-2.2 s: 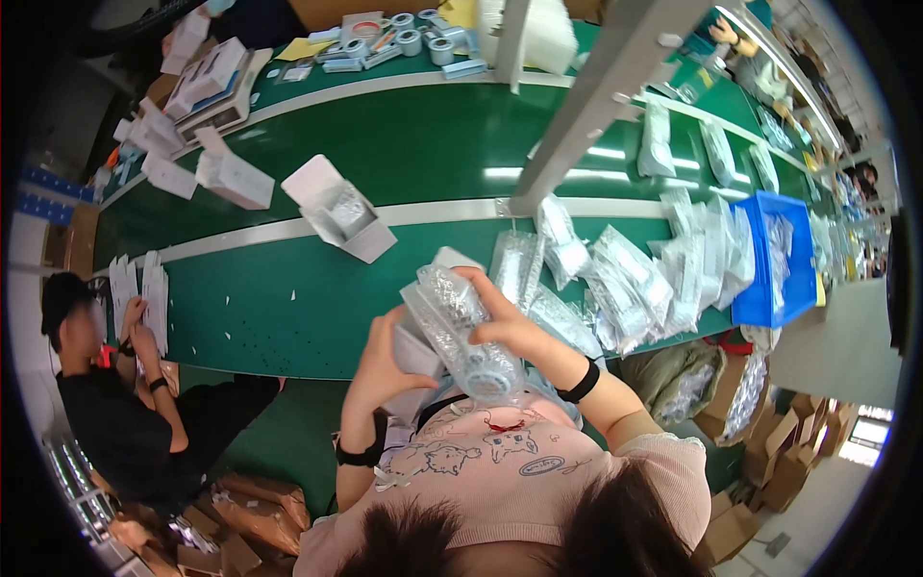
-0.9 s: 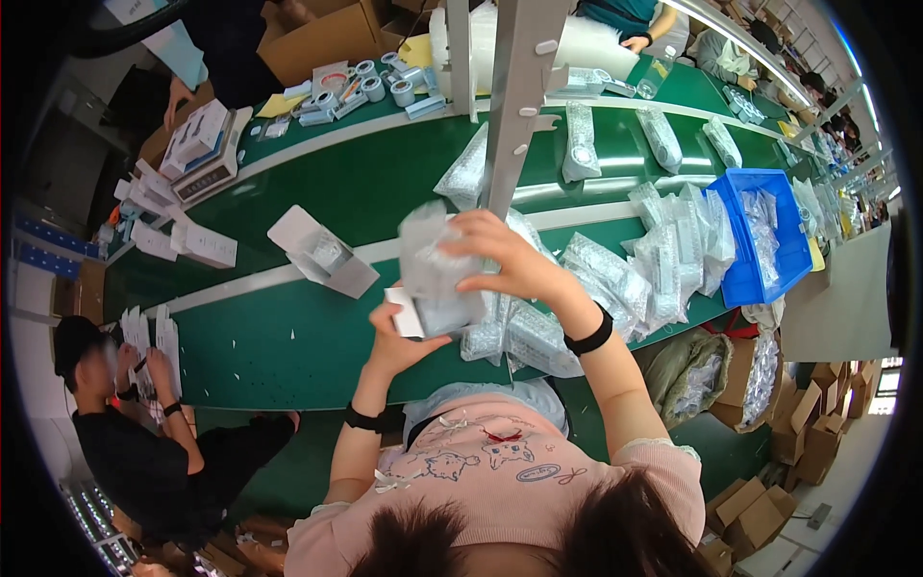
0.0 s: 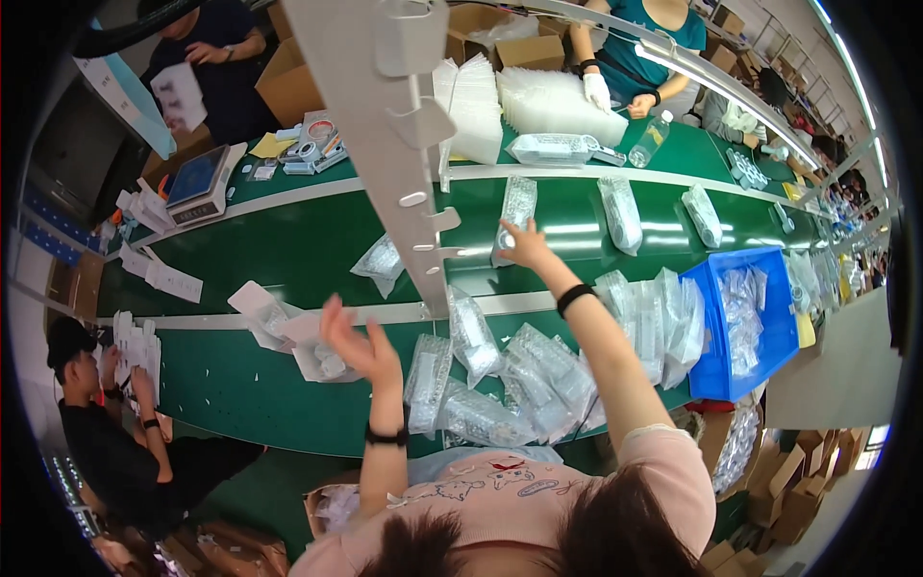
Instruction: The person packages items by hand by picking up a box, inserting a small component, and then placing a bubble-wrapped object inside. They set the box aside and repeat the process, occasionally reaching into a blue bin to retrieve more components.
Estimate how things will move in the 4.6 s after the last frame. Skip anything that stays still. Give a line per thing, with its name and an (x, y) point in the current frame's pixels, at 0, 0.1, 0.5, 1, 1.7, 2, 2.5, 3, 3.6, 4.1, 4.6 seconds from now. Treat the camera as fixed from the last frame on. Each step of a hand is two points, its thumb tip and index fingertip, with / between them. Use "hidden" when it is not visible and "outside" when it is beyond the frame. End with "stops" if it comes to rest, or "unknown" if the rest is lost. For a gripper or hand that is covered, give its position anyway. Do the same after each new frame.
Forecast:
bubble-wrapped item: (379, 261) (375, 252) (368, 235) (363, 338) (584, 318) (572, 300) (570, 312) stops
bubble-wrapped item: (515, 219) (521, 216) (541, 254) (721, 301) (738, 313) (689, 303) (602, 286) (596, 318) stops
bubble-wrapped item: (620, 213) (620, 213) (620, 213) (620, 213) (620, 213) (620, 213) (620, 213) (585, 186) (667, 223) (660, 313) hidden
bubble-wrapped item: (702, 215) (702, 215) (702, 215) (702, 215) (702, 215) (702, 215) (702, 215) (659, 190) (687, 223) (679, 301) (654, 316)
left hand: (372, 312)/(343, 304) (374, 246)/(354, 238) (348, 253)/(341, 250) (370, 356)/(340, 339) (571, 330)/(559, 312) (563, 331)/(544, 311) (557, 287)/(537, 280) (546, 252)/(540, 226) (569, 265)/(562, 240) (628, 383)/(622, 346) (475, 412)/(464, 385)
right hand: (500, 257)/(501, 223) (490, 262)/(489, 229) (509, 269)/(505, 251) (702, 348)/(709, 321) (711, 363)/(719, 338) (670, 361)/(674, 332) (565, 331)/(580, 304) (623, 234)/(630, 211) (667, 253)/(666, 224) (634, 352)/(648, 315) (628, 344)/(641, 307)

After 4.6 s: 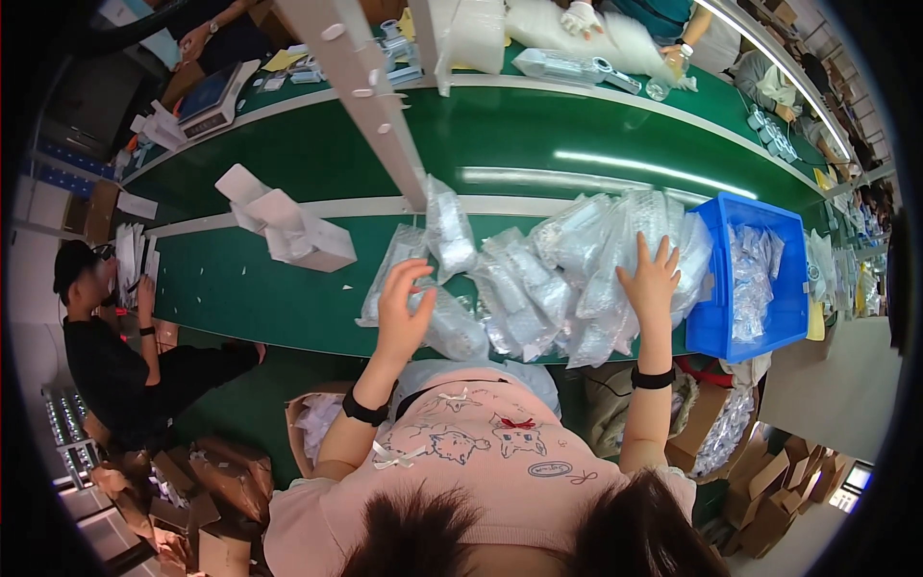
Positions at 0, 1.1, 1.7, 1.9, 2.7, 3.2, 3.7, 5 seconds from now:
white cardboard box: (306, 238) (306, 238) (302, 230) (296, 232) (275, 234) (269, 225) (299, 139) (215, 145)
white cardboard box: (251, 202) (251, 202) (251, 202) (251, 202) (251, 202) (251, 202) (260, 209) (315, 249)
bubble-wrapped item: hidden (309, 242) (309, 242) (309, 242) (309, 242) (308, 238) (338, 144) hidden
small clear accessory bag: hidden hidden (320, 241) (297, 243) (311, 257) (315, 251) (336, 160) hidden
left hand: (439, 300)/(431, 269) (285, 254)/(270, 241) (297, 243)/(290, 238) (296, 242)/(288, 236) (295, 244)/(287, 240) (291, 249)/(280, 232) (268, 233)/(234, 214) (333, 274)/(302, 238)
right hand: (622, 272)/(641, 235) (497, 304)/(495, 302) (328, 228)/(316, 209) (305, 242)/(295, 235) (334, 271)/(314, 262) (334, 265)/(317, 226) (329, 180)/(352, 137) (537, 350)/(547, 349)

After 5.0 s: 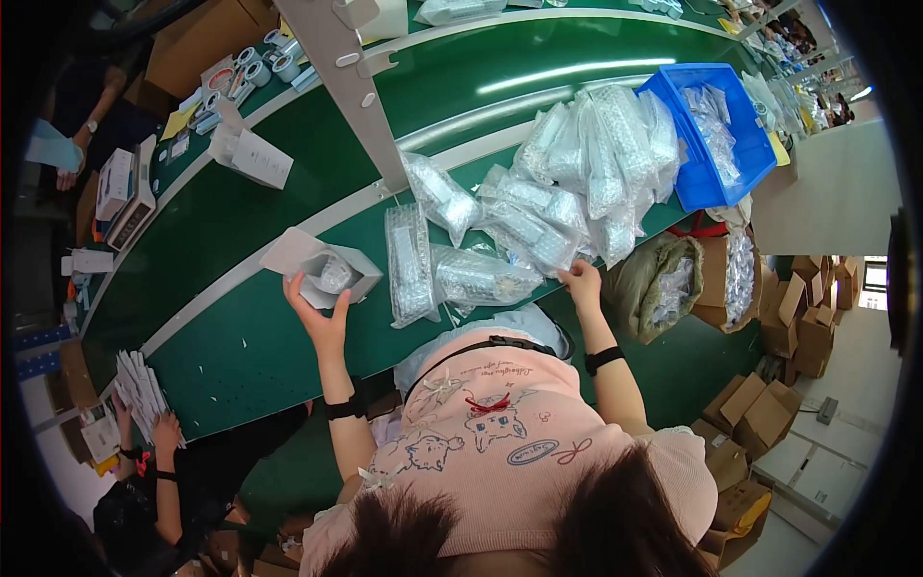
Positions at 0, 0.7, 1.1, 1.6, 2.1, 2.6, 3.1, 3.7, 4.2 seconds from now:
white cardboard box: (326, 271) (310, 281) (287, 291) (278, 290) (286, 249) (267, 131) (247, 156) stops
bubble-wrapped item: (410, 264) (410, 264) (410, 264) (410, 264) (410, 264) (410, 264) (412, 251) (433, 183) (425, 189)
bubble-wrapped item: (440, 196) (440, 196) (440, 196) (440, 196) (440, 196) (434, 190) (432, 178) (461, 136) (462, 142)
small clear accessory bag: (567, 268) (391, 259) (328, 298) (339, 288) (343, 260) (296, 149) hidden hidden hidden
left hand: (347, 292)/(297, 273) (313, 281)/(303, 286) (310, 285)/(300, 280) (312, 291)/(305, 278) (353, 267)/(293, 251) (320, 166)/(268, 168) (429, 276)/(392, 248) (443, 202)/(431, 163) (505, 243)/(526, 230)
right hand: (562, 269)/(568, 264) (449, 251)/(437, 237) (340, 290)/(330, 282) (365, 315)/(351, 300) (410, 294)/(390, 281) (453, 227)/(449, 189) (444, 207)/(435, 164) (491, 151)/(488, 125) (544, 261)/(546, 242)

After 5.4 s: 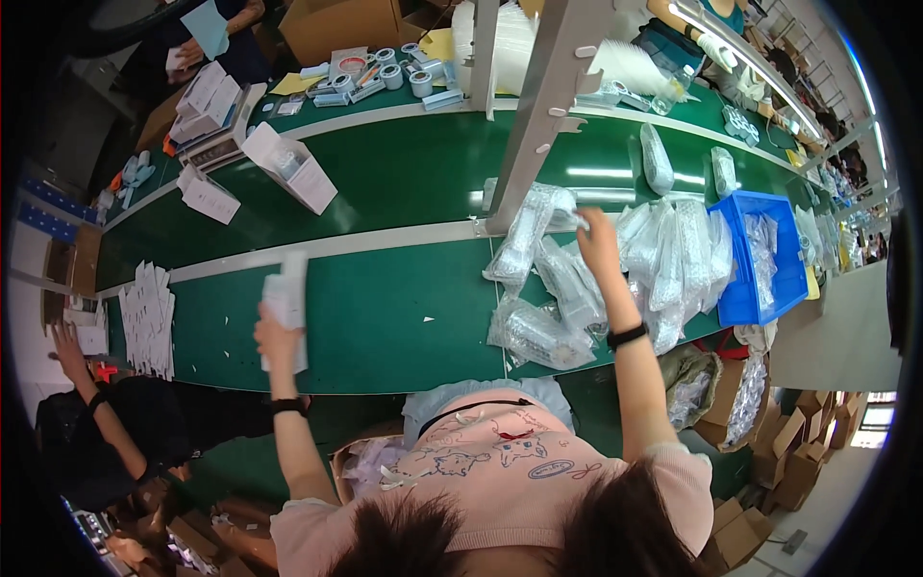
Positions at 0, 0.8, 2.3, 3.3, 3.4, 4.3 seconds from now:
white cardboard box: (284, 310) (424, 298) (463, 282) (429, 267) (405, 252) (383, 153)
bubble-wrapped item: (656, 159) (626, 184) (451, 290) (449, 283) (435, 284) (389, 151)
small clear accessory bag: hidden hidden (592, 347) (457, 305) (446, 304) (394, 163)
white cardboard box: hidden hidden (246, 316) (246, 316) (246, 316) (397, 340)
left hand: (301, 335)/(261, 304) (445, 323)/(431, 273) (444, 300)/(430, 285) (303, 282)/(262, 260) (265, 323)/(228, 290) (404, 333)/(389, 293)
right hand: (576, 230)/(574, 213) (637, 178)/(642, 170) (598, 347)/(606, 339) (457, 323)/(460, 265) (445, 309)/(446, 246) (556, 254)/(565, 247)

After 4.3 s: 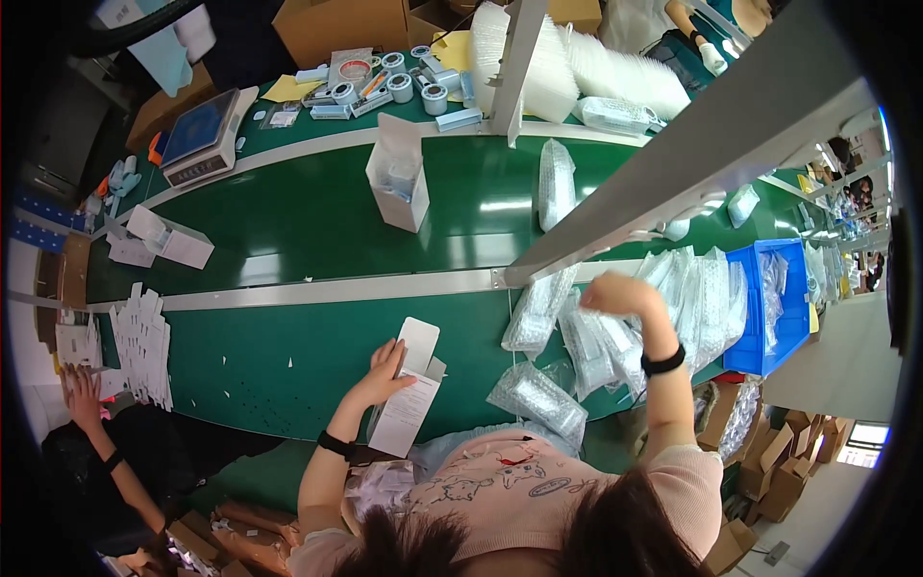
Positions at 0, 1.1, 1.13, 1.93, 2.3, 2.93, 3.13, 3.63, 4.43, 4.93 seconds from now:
white cardboard box: (407, 392) (508, 353) (508, 358) (481, 372) (490, 381) (480, 389) (469, 384) (457, 308) (399, 189) (399, 189)
bubble-wrapped item: (555, 185) (566, 338) (565, 344) (475, 362) (483, 370) (472, 331) (467, 317) (457, 281) (404, 161) (404, 161)
small clear accessory bag: hidden hidden hidden (632, 386) (614, 375) (469, 377) (462, 373) (457, 291) hidden hidden
white cardboard box: hidden (246, 369) (246, 369) (246, 369) (246, 369) (246, 369) (246, 369) (237, 370) (381, 377) (457, 314)
bubble-wrapped item: (675, 226) (675, 226) (675, 226) (675, 226) (675, 226) (675, 226) (675, 226) (675, 226) (675, 226) (554, 200)
left hand: (413, 380)/(396, 337) (510, 374)/(472, 338) (512, 375)/(473, 342) (481, 381)/(432, 364) (477, 377)/(445, 348) (456, 349)/(442, 350) (454, 346)/(440, 345) (276, 353)/(240, 324) (387, 371)/(364, 326) (460, 357)/(433, 305)
right hand: (579, 314)/(587, 302) (584, 333)/(609, 316) (577, 335)/(606, 317) (618, 383)/(622, 381) (608, 375)/(613, 376) (498, 394)/(488, 387) (488, 388)/(469, 373) (457, 322)/(469, 255) (603, 279)/(593, 262) (548, 187)/(573, 165)

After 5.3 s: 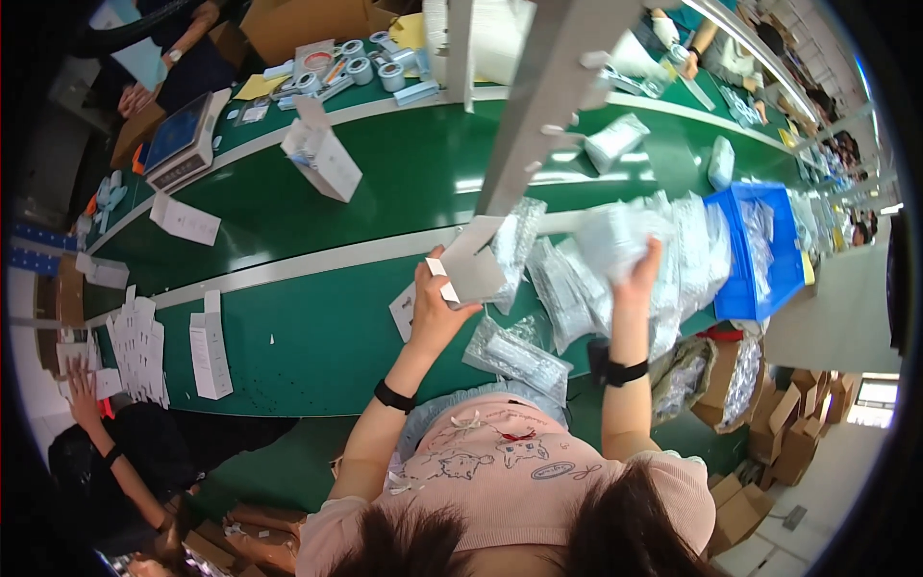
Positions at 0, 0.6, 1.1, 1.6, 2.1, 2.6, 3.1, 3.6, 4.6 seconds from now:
white cardboard box: (459, 280) (425, 295) (388, 312) (390, 315) (387, 309) (387, 313) (634, 148) (621, 145) (564, 132)
bubble-wrapped item: (617, 242) (438, 302) (392, 317) (393, 314) (392, 313) (390, 312) hidden hidden hidden
small clear accessory bag: hidden hidden (627, 333) (563, 310) (394, 333) (404, 330) (646, 138) hidden hidden
white cardboard box: (209, 349) (209, 349) (209, 349) (209, 349) (209, 349) (331, 326) (352, 308) (379, 269) (420, 276)
bubble-wrapped item: (616, 141) (616, 141) (616, 141) (616, 141) (616, 141) (616, 141) (616, 141) (474, 132) (465, 326)
left hand: (480, 306)/(451, 278) (442, 325)/(387, 307) (406, 336)/(347, 314) (390, 326)/(378, 320) (375, 309)/(365, 307) (336, 325)/(309, 290) (365, 326)/(321, 271) (396, 293)/(353, 240) (451, 322)/(403, 292)
right hand: (643, 232)/(631, 213) (474, 322)/(472, 290) (639, 330)/(641, 318) (604, 309)/(595, 305) (408, 320)/(402, 315) (413, 352)/(412, 283) (628, 145)/(654, 131) (532, 125)/(525, 104) (508, 315)/(511, 280)

